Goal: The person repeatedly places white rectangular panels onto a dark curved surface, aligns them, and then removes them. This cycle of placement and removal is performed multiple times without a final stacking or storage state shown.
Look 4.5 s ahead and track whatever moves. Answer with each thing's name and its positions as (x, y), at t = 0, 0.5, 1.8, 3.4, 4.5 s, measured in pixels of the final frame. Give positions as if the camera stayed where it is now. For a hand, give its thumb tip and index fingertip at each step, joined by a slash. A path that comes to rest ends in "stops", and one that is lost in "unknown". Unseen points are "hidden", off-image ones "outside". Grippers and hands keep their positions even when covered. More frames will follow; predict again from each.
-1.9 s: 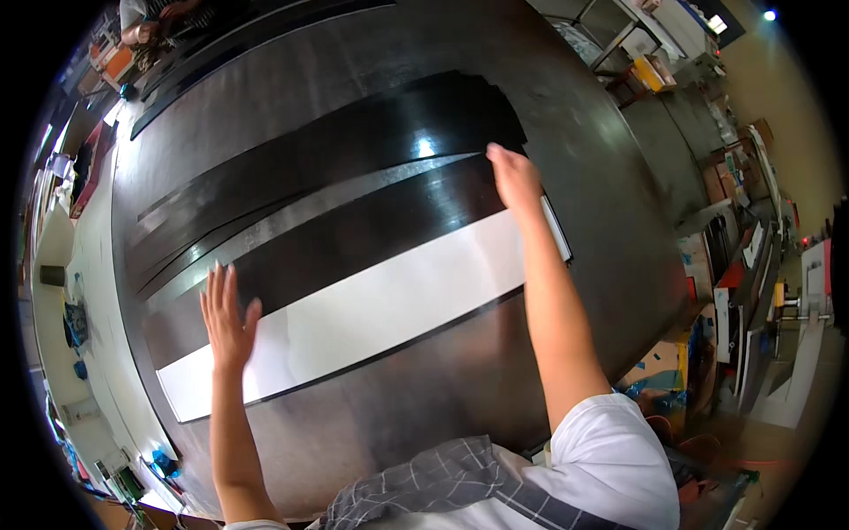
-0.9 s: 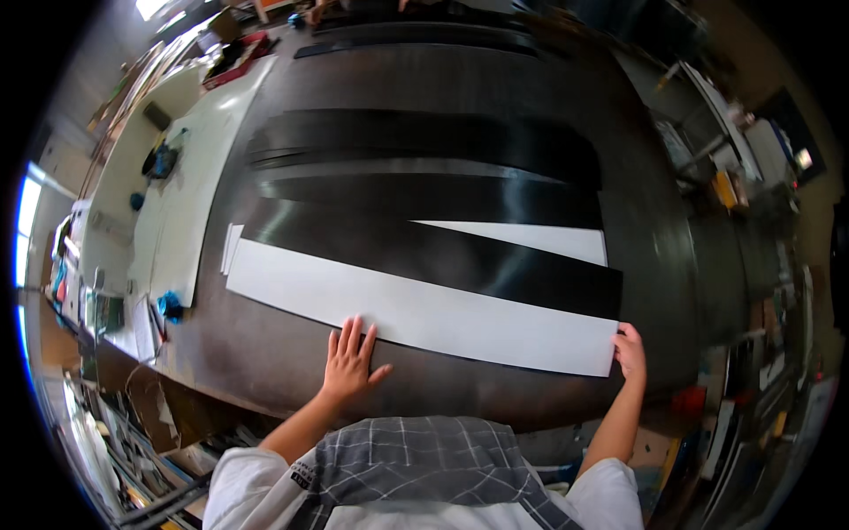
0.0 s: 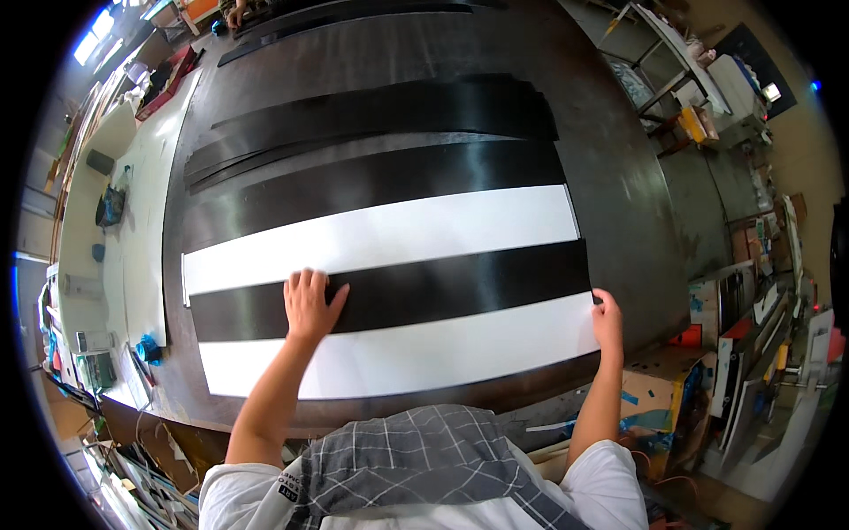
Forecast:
black-and-white panel: (405, 334) (370, 355) stops
left hand: (342, 288)/(324, 284) (350, 340)/(334, 322) (314, 317)/(310, 311) unknown
right hand: (596, 307)/(595, 291) (421, 140)/(429, 127) (436, 330)/(415, 303) (415, 297)/(413, 291) (412, 299)/(414, 294)

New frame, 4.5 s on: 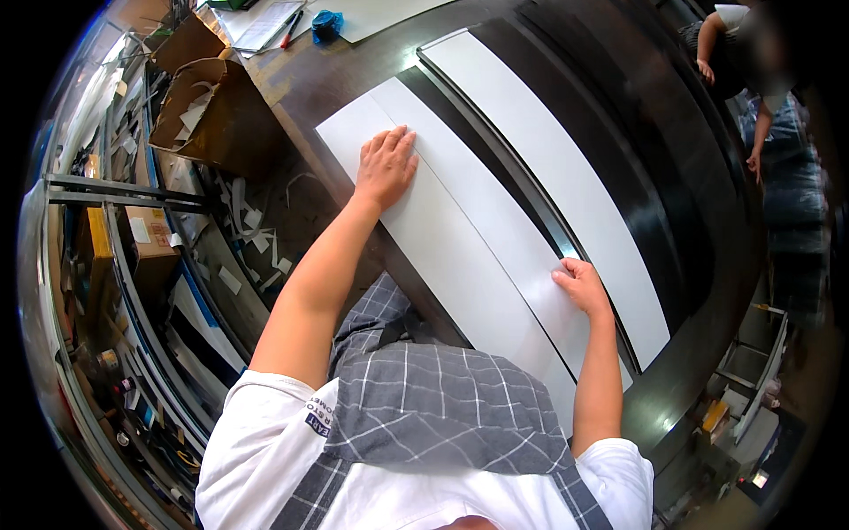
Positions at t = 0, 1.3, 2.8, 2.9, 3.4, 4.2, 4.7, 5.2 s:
black-and-white panel: (573, 167) (573, 167) (573, 167) (573, 167) (595, 212) (483, 259) (499, 299) (499, 299)
white strip with black reverse: (501, 223) (494, 246) (485, 265) (485, 265) (485, 265) hidden hidden hidden
left hand: (414, 158)/(411, 133) (399, 150)/(398, 127) (530, 205)/(551, 176) (536, 218)/(556, 185) (541, 215)/(571, 187) (437, 289)/(468, 276) (451, 263)/(472, 242) (447, 248)/(468, 233)
right hand: (555, 276)/(555, 274) (578, 332)/(590, 337) (663, 361)/(653, 354) (660, 353)/(651, 351) (671, 376)/(670, 368) (574, 421)/(571, 424) (659, 342)/(656, 348) (704, 296)/(692, 293)

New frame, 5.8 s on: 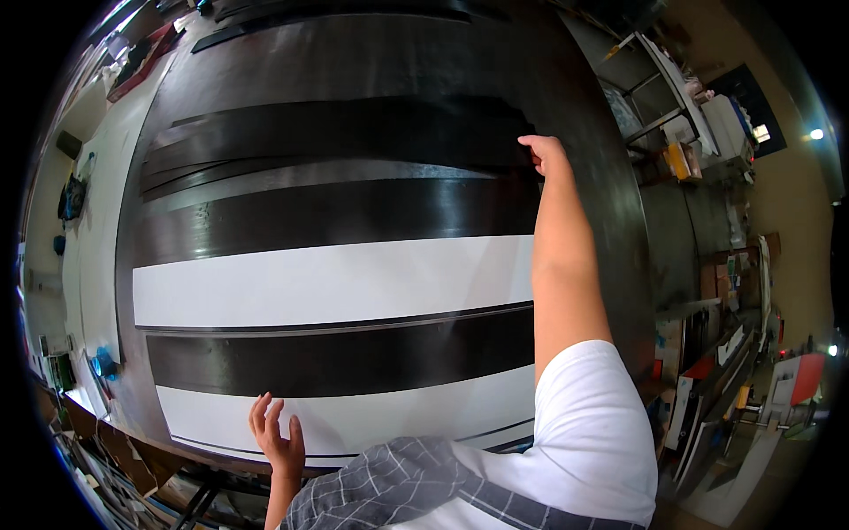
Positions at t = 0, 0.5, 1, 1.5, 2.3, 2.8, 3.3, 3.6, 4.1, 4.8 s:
white strip with black reverse: (352, 126) (339, 170) (374, 234) (382, 226) (330, 312) (311, 312) (310, 312) (312, 312) (308, 319) (308, 323)
left hand: (290, 419)/(280, 403) (271, 281)/(290, 262) (312, 257)/(309, 241) (298, 263)/(294, 251) (264, 405)/(231, 396) unknown
right hand: (520, 131)/(521, 139) (541, 292)/(532, 286) (588, 334)/(588, 353) (585, 308)/(598, 309) (385, 356)/(392, 342) (362, 357)/(374, 340) (356, 355)/(367, 343) (358, 355)/(369, 344) (356, 362)/(364, 352) (358, 363)/(361, 353)

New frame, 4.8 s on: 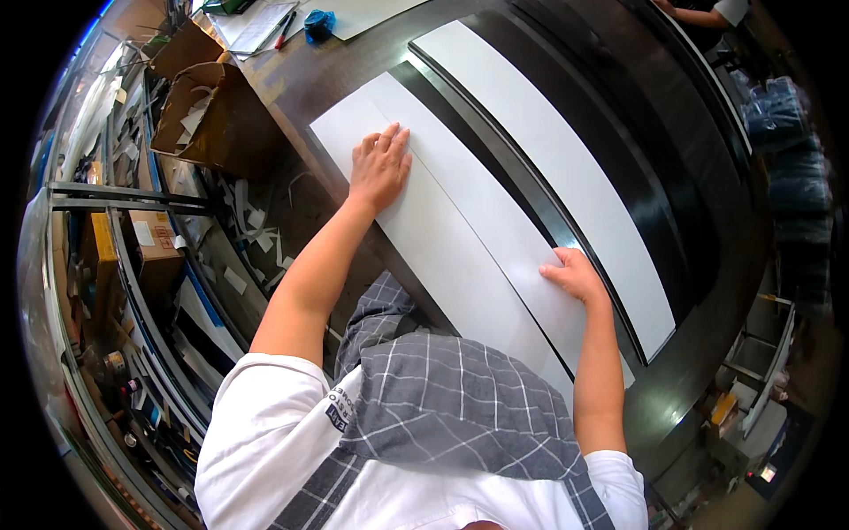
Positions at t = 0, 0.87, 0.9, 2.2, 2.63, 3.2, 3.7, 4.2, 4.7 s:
black-and-white panel: (577, 159) (577, 159) (577, 159) (577, 159) (577, 159) (577, 159) (645, 234) (630, 224) (595, 242)
white strip with black reverse: (494, 208) (485, 216) (486, 216) (501, 263) stops
left hand: (406, 158)/(405, 131) (406, 155)/(404, 131) (405, 155)/(405, 131) (388, 147)/(390, 125) (442, 161)/(420, 119) (479, 149)/(484, 110) (556, 231)/(567, 186) (544, 196)/(569, 188) (509, 230)/(527, 230)
right hand: (544, 271)/(545, 268) (541, 270)/(554, 272) (540, 270)/(556, 273) (588, 377)/(618, 382) (596, 388)/(621, 392) (642, 366)/(643, 365) (656, 349)/(657, 352) (662, 373)/(656, 372) (616, 400)/(614, 400)

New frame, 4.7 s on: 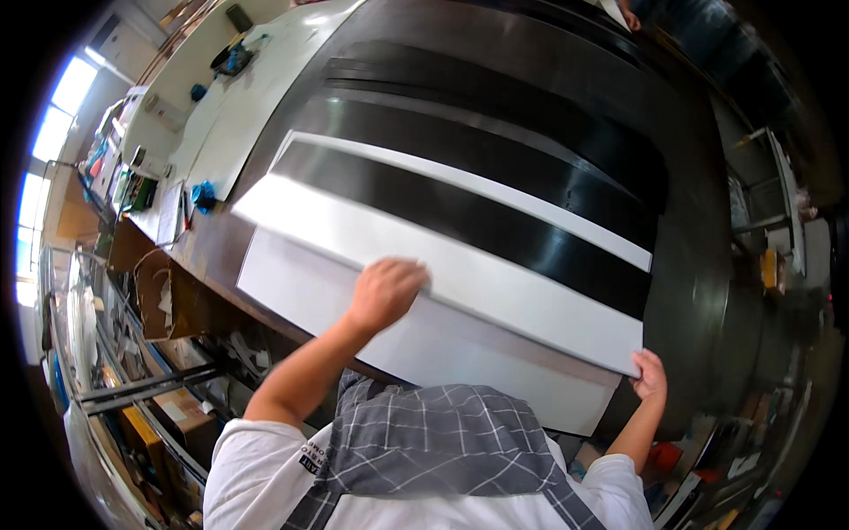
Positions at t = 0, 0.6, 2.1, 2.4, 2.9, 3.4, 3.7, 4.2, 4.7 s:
black-and-white panel: (458, 258) (378, 322) stops
white strip with black reverse: hidden hidden (514, 209) (514, 216) (527, 247) (541, 215) (558, 225) (480, 231) (420, 259)
left hand: (410, 282)/(424, 273) (393, 353)/(395, 314) (487, 200)/(481, 193) (485, 210)/(478, 208) (513, 272)/(537, 302) (506, 212)/(512, 216) (501, 206)/(544, 215) (456, 212)/(456, 200) (343, 273)/(323, 259)
right hand: (635, 353)/(634, 353) (639, 279)/(642, 295) (624, 355)/(627, 329) (649, 361)/(645, 349) (688, 387)/(684, 384) (685, 381)/(683, 380) (706, 402)/(702, 401) (652, 314)/(669, 296) (490, 277)/(501, 269)

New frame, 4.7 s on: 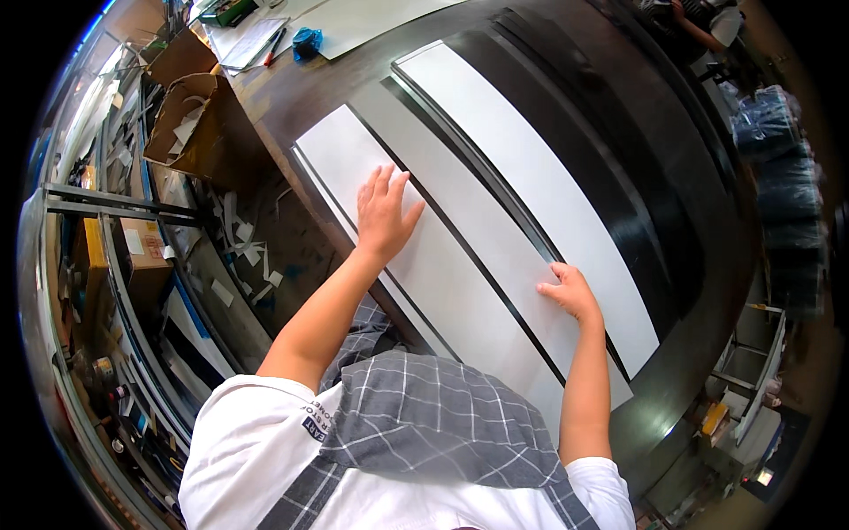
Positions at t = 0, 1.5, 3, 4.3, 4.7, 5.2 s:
black-and-white panel: (557, 179) (557, 179) (557, 179) (557, 179) (558, 219) (501, 235)
white strip with black reverse: (491, 232) (470, 225) (496, 289) stops
left hand: (418, 201)/(405, 175) (385, 173)/(393, 151) (371, 158)/(380, 139) (513, 218)/(534, 182) (533, 267)/(557, 231) (479, 266)/(505, 264)
right hand: (541, 285)/(551, 284) (517, 281)/(529, 283) (515, 351)/(559, 337) (644, 365)/(645, 365) (672, 387)/(674, 377) (595, 426)/(592, 429)

